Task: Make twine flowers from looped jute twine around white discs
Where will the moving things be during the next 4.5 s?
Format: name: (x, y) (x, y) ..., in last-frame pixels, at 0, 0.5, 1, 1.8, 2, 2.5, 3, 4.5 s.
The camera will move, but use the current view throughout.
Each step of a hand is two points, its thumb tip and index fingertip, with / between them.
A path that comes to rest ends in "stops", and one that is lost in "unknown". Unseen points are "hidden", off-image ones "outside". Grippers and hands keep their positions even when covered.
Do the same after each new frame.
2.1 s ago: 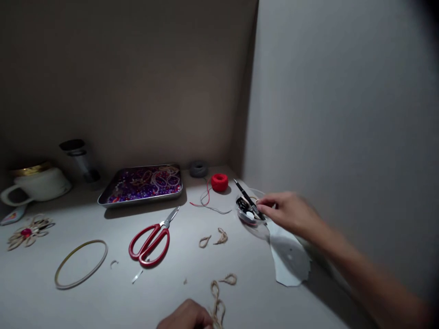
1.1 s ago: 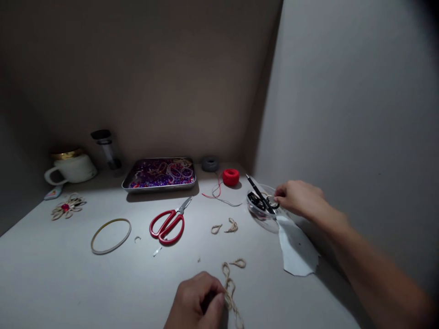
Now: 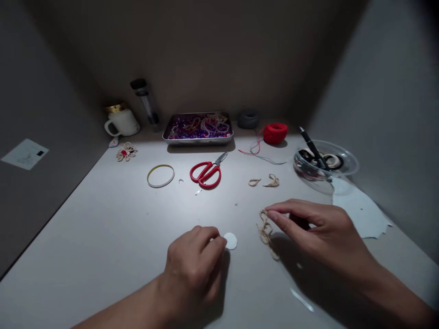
single jute twine loop: (278, 212) (278, 212) (278, 212) (279, 213) (279, 206) (237, 230) (243, 229) hidden
left hand: (219, 259)/(231, 252) (222, 242)/(232, 242) (224, 271)/(235, 255) (225, 257)/(237, 247) (226, 261)/(238, 246) (228, 258)/(237, 249) (229, 254)/(238, 244) (253, 226)/(253, 238)
right hand: (275, 213)/(269, 215) (265, 231)/(256, 226) (305, 196)/(300, 196) (283, 211)/(281, 216) (281, 209)/(279, 212) (244, 225)/(237, 232) (244, 225)/(244, 225) (269, 206)/(269, 211)

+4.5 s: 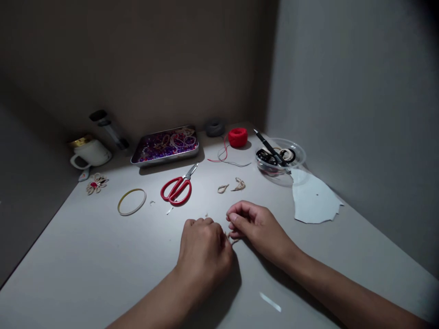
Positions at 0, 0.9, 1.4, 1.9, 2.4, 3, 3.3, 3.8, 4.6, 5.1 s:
bunch of jute twine loops: (232, 239) (228, 232) (230, 234) (229, 234) (225, 234) (245, 229) (246, 248) (241, 251) (233, 251) (233, 249)
single jute twine loop: hidden hidden hidden hidden hidden hidden hidden (215, 218) (228, 231) (228, 232)
left hand: (220, 237)/(222, 249) (221, 226)/(220, 236) (220, 226)/(220, 235) (220, 231)/(220, 239) (218, 238)/(219, 244) (219, 228)/(223, 233) (227, 238)/(233, 238) (208, 221)/(211, 227) (225, 229)/(227, 237) (225, 231)/(228, 239)
right hand: (227, 215)/(229, 219) (231, 210)/(232, 213) (227, 221)/(225, 223) (227, 227)/(222, 229) (230, 233)/(224, 235) (248, 210)/(251, 217) (246, 231)/(247, 233) (240, 234)/(240, 236) (235, 239)/(236, 241) (235, 236)/(235, 239)

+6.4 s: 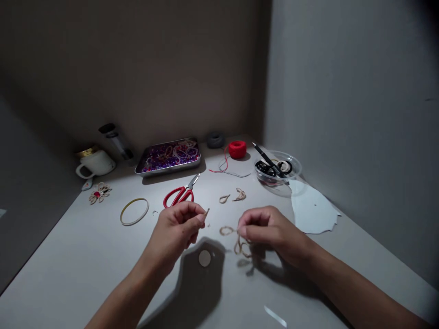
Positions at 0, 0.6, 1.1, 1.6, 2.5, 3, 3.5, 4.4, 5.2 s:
bunch of jute twine loops: (238, 240) (230, 268) (231, 271) (230, 274) (227, 233) (226, 246) stops
left hand: (210, 219)/(207, 221) (227, 247)/(225, 253) (223, 250)/(228, 258) (220, 256)/(230, 269) (232, 237)/(226, 239) (231, 241)/(226, 240) (225, 236)/(224, 238) (226, 239)/(226, 242) (225, 239)/(226, 244)
right hand: (240, 232)/(243, 236) (233, 259)/(234, 262) (235, 262)/(235, 267) (235, 263)/(236, 269) (228, 231)/(234, 241) (226, 238)/(231, 248) (226, 240)/(224, 244) stops

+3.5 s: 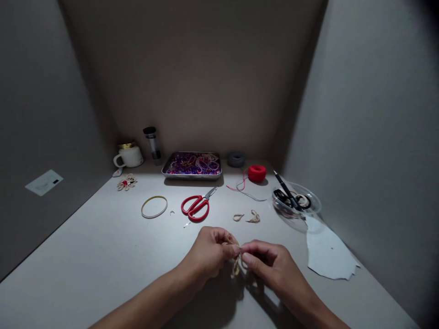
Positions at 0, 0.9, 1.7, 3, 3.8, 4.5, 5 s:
bunch of jute twine loops: (239, 261) (240, 256) (240, 259) (243, 259) (229, 263) (205, 280) (207, 280)
left hand: (240, 250)/(239, 252) (241, 253)/(241, 256) (239, 253)/(240, 258) (242, 249)/(242, 254) (220, 246)/(215, 252) (210, 281)/(210, 278) (207, 284)/(206, 292)
right hand: (241, 254)/(237, 258) (242, 252)/(241, 257) (240, 253)/(239, 256) (242, 249)/(240, 253) (233, 258)/(235, 264) (212, 275)/(213, 286) (222, 265)/(213, 263)

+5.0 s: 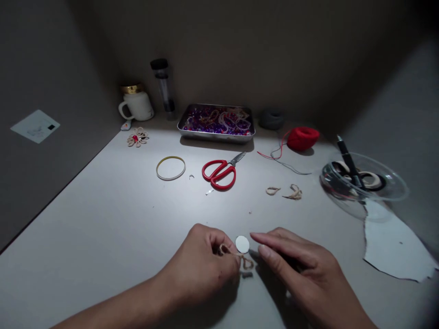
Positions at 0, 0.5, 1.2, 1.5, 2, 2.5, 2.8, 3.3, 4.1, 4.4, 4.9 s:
small white disc: (242, 244) (242, 249) (247, 259) (246, 260) (246, 261) (246, 262) (249, 263) (254, 259) (257, 253) (253, 249) (260, 253)
bunch of jute twine loops: (239, 260) (238, 265) (244, 269) (244, 270) (247, 276) (250, 278) (252, 276) (255, 279) (256, 275) (255, 266) (256, 273)
left hand: (241, 265)/(239, 271) (237, 268)/(236, 275) (247, 276)/(247, 282) (242, 272)/(243, 279) (241, 274)/(241, 277) (239, 273)/(236, 272) (243, 270)/(233, 264) (261, 275)/(244, 264) (253, 250)/(248, 265) (249, 246)/(242, 259) (255, 263)/(254, 269)
right hand: (260, 246)/(246, 240) (251, 249)/(247, 253) (255, 267)/(246, 267) (251, 266)/(244, 270) (250, 266)/(244, 269) (249, 267)/(245, 268) (254, 268)/(251, 268) (255, 259)/(258, 264) (255, 255)/(263, 249) (270, 248)/(257, 240) (259, 257)/(268, 251)

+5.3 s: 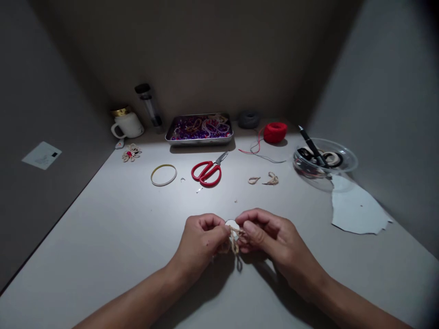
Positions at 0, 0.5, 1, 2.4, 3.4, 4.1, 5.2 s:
small white disc: (232, 228) (230, 231) (231, 229) (232, 230) (233, 232) (236, 236) (233, 239)
bunch of jute twine loops: (235, 241) (233, 243) (233, 241) (234, 243) (234, 247) (236, 250) (234, 252)
single jute twine loop: hidden (267, 236) (271, 221) (257, 217) (248, 234) (251, 235) (247, 239)
left hand: (232, 229)/(228, 239) (230, 233)/(226, 241) (228, 233)/(223, 238) (234, 231)/(229, 238) (235, 235)/(229, 241) (235, 239)/(233, 246) (235, 239)/(230, 246)
right hand: (241, 223)/(235, 227) (281, 230)/(276, 232) (274, 225)/(265, 228) (248, 223)/(255, 221) (240, 234)/(239, 237) (239, 239)/(239, 242) (243, 242)/(240, 242)

